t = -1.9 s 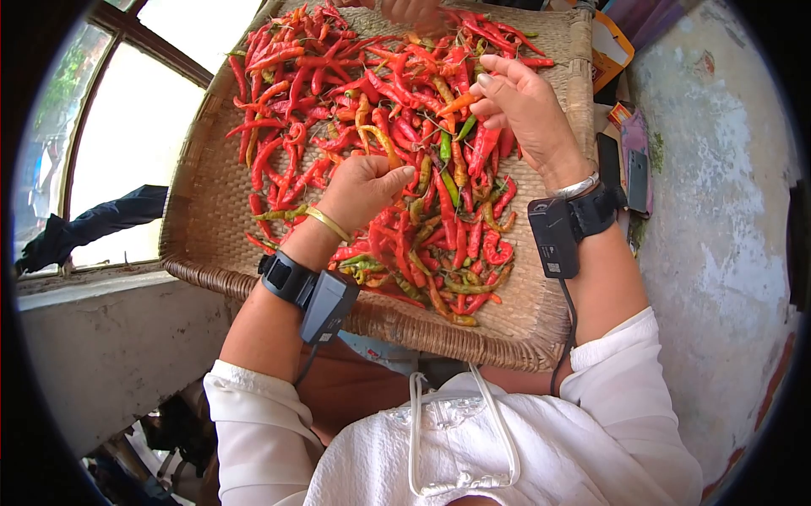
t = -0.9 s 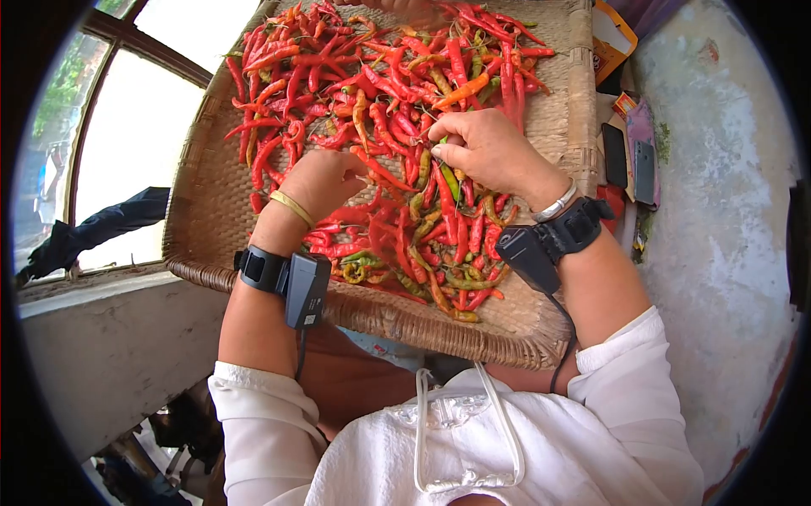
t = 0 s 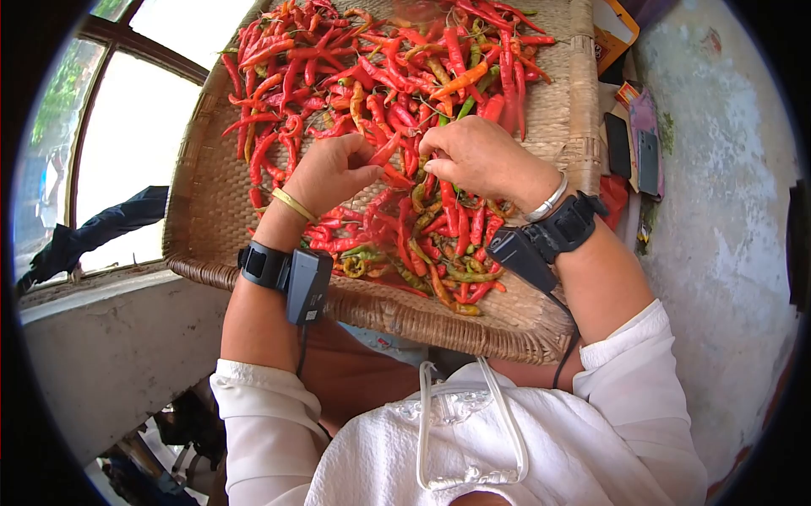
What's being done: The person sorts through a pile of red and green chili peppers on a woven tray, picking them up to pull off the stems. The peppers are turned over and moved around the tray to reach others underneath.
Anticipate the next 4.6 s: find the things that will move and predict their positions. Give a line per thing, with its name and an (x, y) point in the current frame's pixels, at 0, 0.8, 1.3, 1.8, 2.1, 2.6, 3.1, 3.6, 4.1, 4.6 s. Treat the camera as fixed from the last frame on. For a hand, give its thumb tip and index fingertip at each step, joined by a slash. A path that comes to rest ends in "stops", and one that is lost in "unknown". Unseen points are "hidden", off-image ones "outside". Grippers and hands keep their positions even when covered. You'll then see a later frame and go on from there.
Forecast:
large red chili pepper: (385, 149) (404, 139) (435, 139) (497, 114) (497, 114) (497, 114) (497, 114) (497, 114) (497, 114) hidden
thick red chili pepper: hidden hidden hidden hidden hidden hidden hidden hidden (404, 136) (366, 137)
left hand: (377, 174)/(366, 171) (406, 134)/(413, 153) (398, 162)/(400, 156) (336, 179)/(329, 173) (333, 222)/(320, 205) (344, 197)/(335, 182) (348, 214)/(346, 198) (367, 193)/(366, 171) (392, 152)/(391, 144) (341, 97)/(351, 101)
right hand: (430, 167)/(433, 155) (413, 175)/(420, 159) (431, 142)/(423, 144) (416, 134)/(406, 133) (413, 143)/(404, 141) (450, 133)/(456, 122) (430, 186)/(432, 163) (429, 194)/(429, 173) (440, 175)/(432, 166) (408, 176)/(403, 159)

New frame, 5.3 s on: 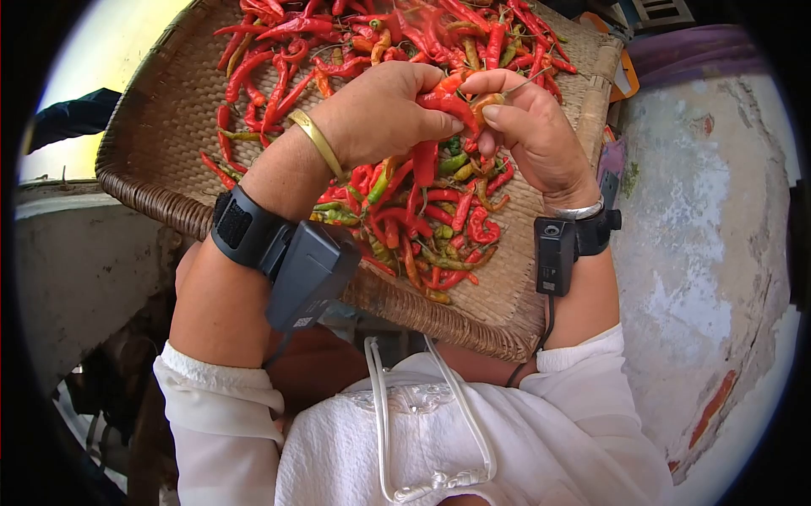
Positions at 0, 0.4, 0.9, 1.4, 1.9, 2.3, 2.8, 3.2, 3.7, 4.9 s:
thick red chili pepper: (424, 158) (412, 89) (432, 102) (465, 50) (497, 45) stops
curved red chili pepper: (450, 106) (392, 18) (418, 42) (416, 49) (445, 95) (450, 124) hidden hidden hidden hidden
olive-orange chili pepper: (488, 106) (477, 71) hidden hidden hidden hidden hidden hidden hidden hidden
left hand: (452, 121)/(452, 115) (421, 27)/(423, 44) (440, 42)/(452, 68) (416, 34)/(425, 54) (441, 89)/(454, 88) (428, 72)/(417, 71) (413, 172)/(383, 154) (401, 191)/(398, 167) (472, 105)/(467, 107) (431, 201)/(416, 188)
right hand: (487, 105)/(467, 94) (512, 80)/(503, 71) (444, 103)/(433, 115) (491, 69)/(471, 72) (453, 97)/(443, 111) (479, 122)/(497, 140) (483, 76)/(467, 69) (473, 139)/(468, 125) (467, 168)/(469, 166) (494, 107)/(484, 102)

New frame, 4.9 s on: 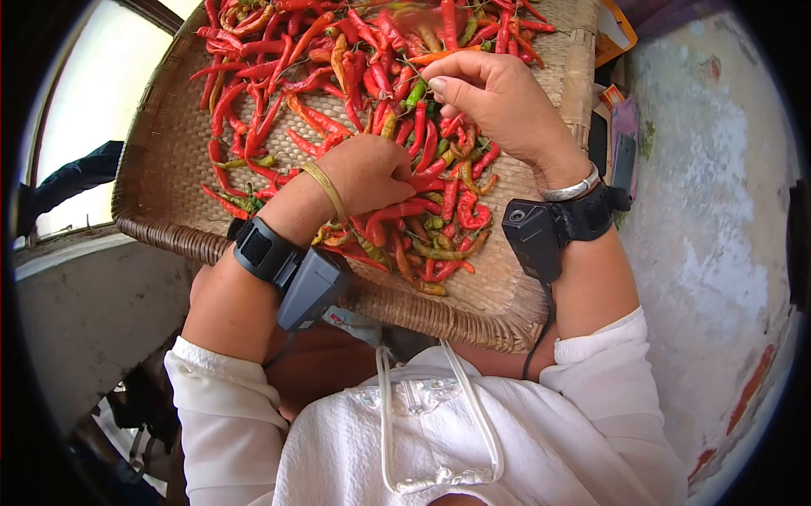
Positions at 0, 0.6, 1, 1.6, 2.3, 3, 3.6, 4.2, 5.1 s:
brownish chili pepper: hidden hidden hidden hidden hidden hidden (401, 124) (351, 53) hidden
left hand: (405, 194)/(390, 184) (394, 111)/(393, 100) (373, 197)/(379, 175) (358, 57)/(364, 55) (352, 190)/(352, 177) (397, 27)/(389, 8) (415, 140)/(420, 115) (390, 60)/(386, 72) (401, 107)/(384, 114)
right hand: (431, 88)/(427, 85) (460, 64)/(451, 65) (437, 105)/(434, 100) (473, 87)/(471, 85) (474, 129)/(478, 119) (470, 161)/(460, 154) (426, 125)/(427, 122) (448, 79)/(459, 102) (459, 64)/(458, 67)

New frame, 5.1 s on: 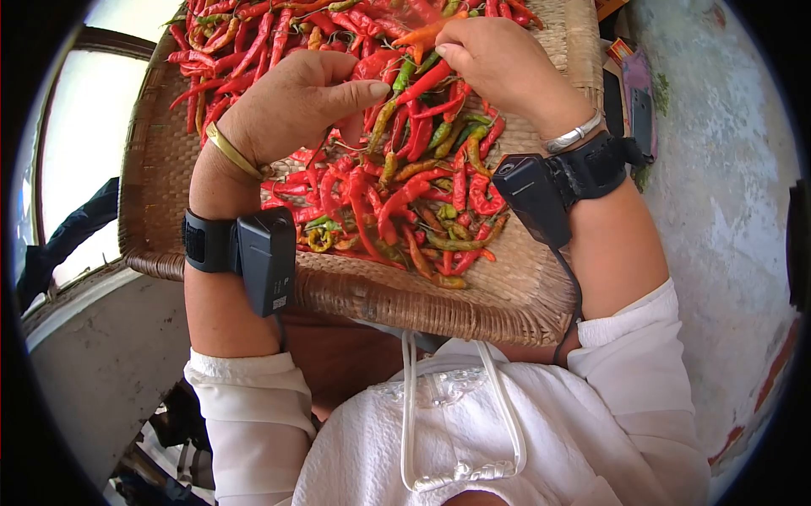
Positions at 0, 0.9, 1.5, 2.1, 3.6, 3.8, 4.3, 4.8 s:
plump red chili pepper: (370, 70) (407, 85) (422, 54) hidden hidden hidden hidden hidden
left hand: (383, 98)/(369, 107) (408, 101)/(410, 74) (410, 69)/(412, 80) (397, 109)/(407, 104) (403, 178)/(397, 162) (402, 183)/(398, 165) (387, 203)/(384, 184) (326, 129)/(319, 123)
right hand: (444, 37)/(445, 40) (440, 81)/(438, 75) (415, 24)/(413, 36) (406, 26)/(401, 30) (471, 180)/(459, 169) (475, 184)/(465, 174) (469, 167)/(471, 166) (465, 165)/(463, 162)

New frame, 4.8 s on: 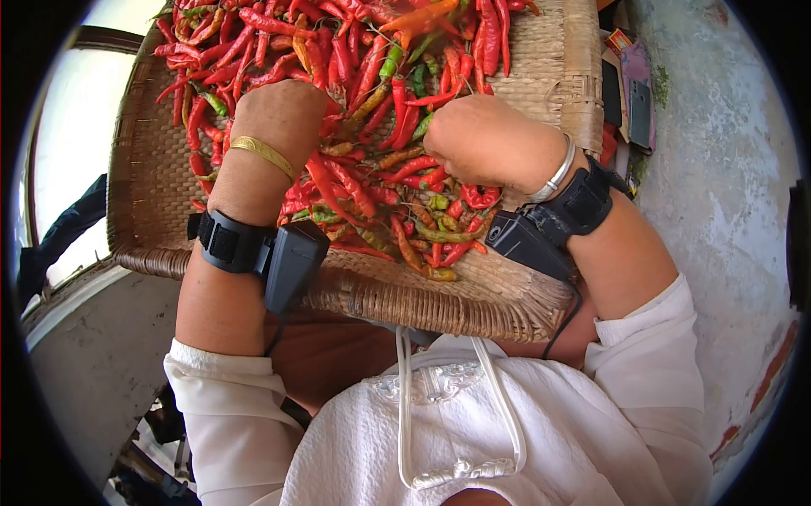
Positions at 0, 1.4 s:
left hand: (310, 117)/(304, 111) (342, 37)/(329, 16)
right hand: (455, 153)/(453, 150) (400, 27)/(393, 33)

